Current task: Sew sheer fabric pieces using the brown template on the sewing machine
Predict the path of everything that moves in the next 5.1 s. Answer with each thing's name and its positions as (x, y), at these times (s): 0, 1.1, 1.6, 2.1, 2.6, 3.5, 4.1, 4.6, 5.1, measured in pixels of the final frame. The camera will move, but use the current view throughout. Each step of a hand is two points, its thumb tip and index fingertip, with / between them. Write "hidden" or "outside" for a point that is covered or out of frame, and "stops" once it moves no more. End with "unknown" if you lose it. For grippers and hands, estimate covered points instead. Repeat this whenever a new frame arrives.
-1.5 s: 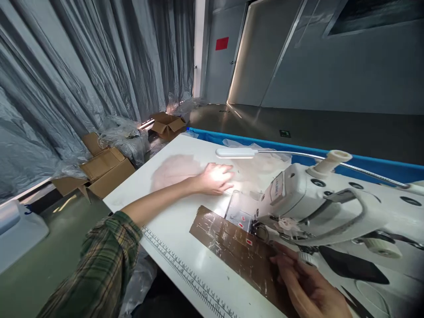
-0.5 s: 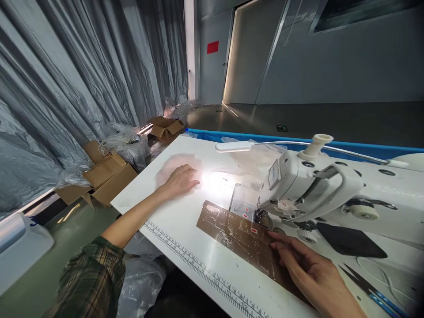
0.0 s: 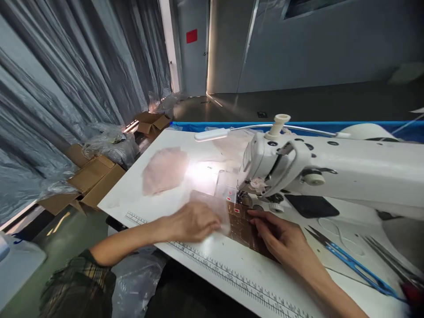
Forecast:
sheer pink fabric piece: (211, 212) (217, 217) (217, 213) (230, 220) (226, 218) stops
left hand: (219, 225)/(214, 226) (214, 190)/(214, 192) (225, 175)/(228, 177) (223, 209)/(226, 198) (223, 231)/(232, 195) (230, 206)/(231, 201) (226, 219)/(228, 218) (225, 217)/(225, 221) (226, 220)/(224, 221)

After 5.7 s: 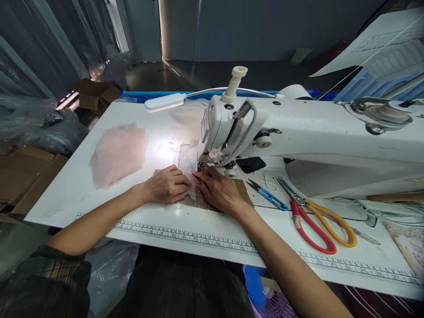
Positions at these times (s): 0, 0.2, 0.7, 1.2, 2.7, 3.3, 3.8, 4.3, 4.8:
left hand: (189, 190)/(186, 191) (189, 191)/(186, 192) (190, 192)/(187, 193) (190, 192)/(187, 192) (192, 180)/(195, 169) (193, 180)/(196, 169) (194, 180)/(197, 169) (196, 181)/(194, 180) (194, 189)/(195, 183)
right hand: (201, 182)/(193, 172) (202, 181)/(193, 172) (202, 183)/(191, 172) (208, 187)/(195, 179) (205, 191)/(195, 185) (205, 191)/(195, 184) (205, 191)/(195, 185) (205, 191)/(194, 185) (206, 190)/(196, 182)

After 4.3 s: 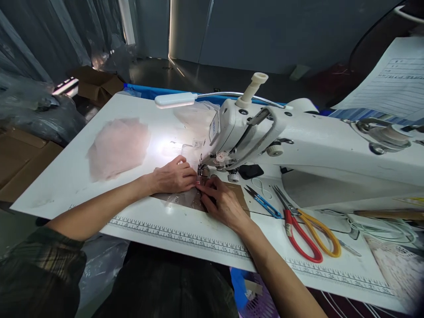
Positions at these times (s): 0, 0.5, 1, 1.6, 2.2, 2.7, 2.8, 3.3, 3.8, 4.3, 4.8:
sheer pink fabric piece: (190, 192) (192, 190) (193, 188) (195, 183) (193, 180) (192, 178) (192, 176) (191, 174) (191, 174) (189, 170) (189, 168)
left hand: (196, 182)/(194, 181) (194, 190)/(195, 184) (199, 181)/(197, 173) (188, 189)/(194, 188) (196, 186)/(193, 188) (190, 193)/(187, 194) (191, 193)/(187, 193) (191, 194)/(189, 190) (194, 190)/(193, 181) (194, 187)/(195, 173) (195, 183)/(195, 170)
right hand: (204, 193)/(194, 186) (205, 192)/(196, 183) (208, 187)/(201, 176) (215, 182)/(207, 180) (207, 187)/(198, 179) (205, 189)/(198, 182) (205, 189)/(197, 182) (205, 187)/(198, 178) (206, 189)/(198, 180) (214, 183)/(205, 183) (217, 176)/(217, 173)

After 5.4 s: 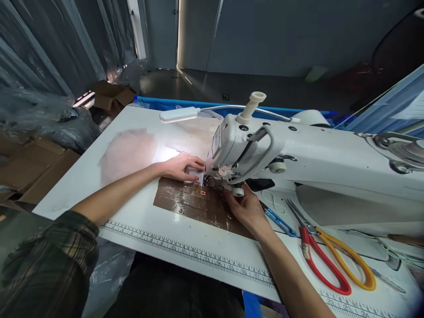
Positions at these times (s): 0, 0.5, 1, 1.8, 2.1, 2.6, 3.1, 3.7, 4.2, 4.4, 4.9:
sheer pink fabric piece: (193, 170) (198, 141) hidden hidden hidden hidden hidden hidden hidden hidden hidden
sheer pink fabric piece: hidden hidden (127, 157) (185, 216) (193, 218) (191, 214) (214, 223) (227, 214) (223, 211) (207, 213) (176, 206)
left hand: (198, 176)/(202, 174) (203, 148)/(204, 139) (140, 154)/(144, 151) (194, 231)/(191, 230) (183, 194)/(184, 194) (184, 191)/(183, 190) (189, 198)/(189, 190) (200, 227)/(205, 217) (194, 216)/(204, 210) (187, 208)/(193, 207) (178, 170)/(176, 172)
right hand: (222, 190)/(224, 184) (222, 190)/(226, 194) unknown

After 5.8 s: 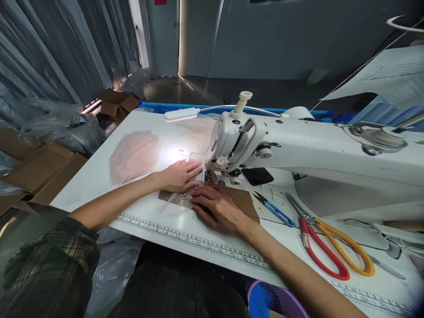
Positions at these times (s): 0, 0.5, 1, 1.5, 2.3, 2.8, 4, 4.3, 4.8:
sheer pink fabric piece: (187, 190) (190, 184) (196, 192) (198, 194) (199, 195) (203, 196) (197, 197) stops
left hand: (196, 185)/(200, 172) (201, 161)/(201, 162) (194, 205)/(191, 204) (194, 199)/(196, 200) (194, 205)/(196, 204) (196, 200)/(201, 197) (190, 203)/(188, 204) (196, 210)/(195, 206) (196, 209)/(193, 209)
right hand: (196, 208)/(190, 206) (204, 205)/(195, 200) (210, 202)/(198, 196) (212, 193)/(203, 184) (215, 196)/(204, 187) (217, 198)/(205, 193) (210, 197)/(201, 187) stops

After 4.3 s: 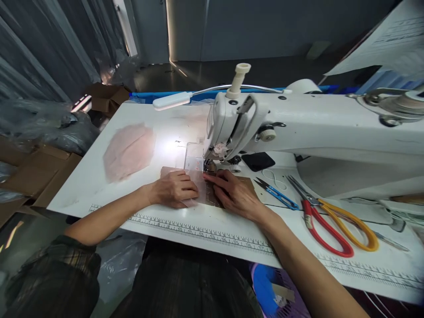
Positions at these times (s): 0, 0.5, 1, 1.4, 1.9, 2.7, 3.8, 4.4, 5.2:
left hand: (194, 202)/(192, 197) (193, 200)/(191, 200) (191, 204)/(191, 199) (190, 205)/(192, 200) (191, 214)/(194, 188) (196, 193)/(195, 176) (197, 179)/(201, 166) (197, 181)/(200, 166) (190, 196)/(188, 197)
right hand: (212, 186)/(199, 176) (209, 187)/(198, 178) (212, 189)/(197, 183) (213, 189)/(198, 182) (213, 194)/(196, 191) (211, 194)/(196, 191) (211, 187)/(197, 181) stops

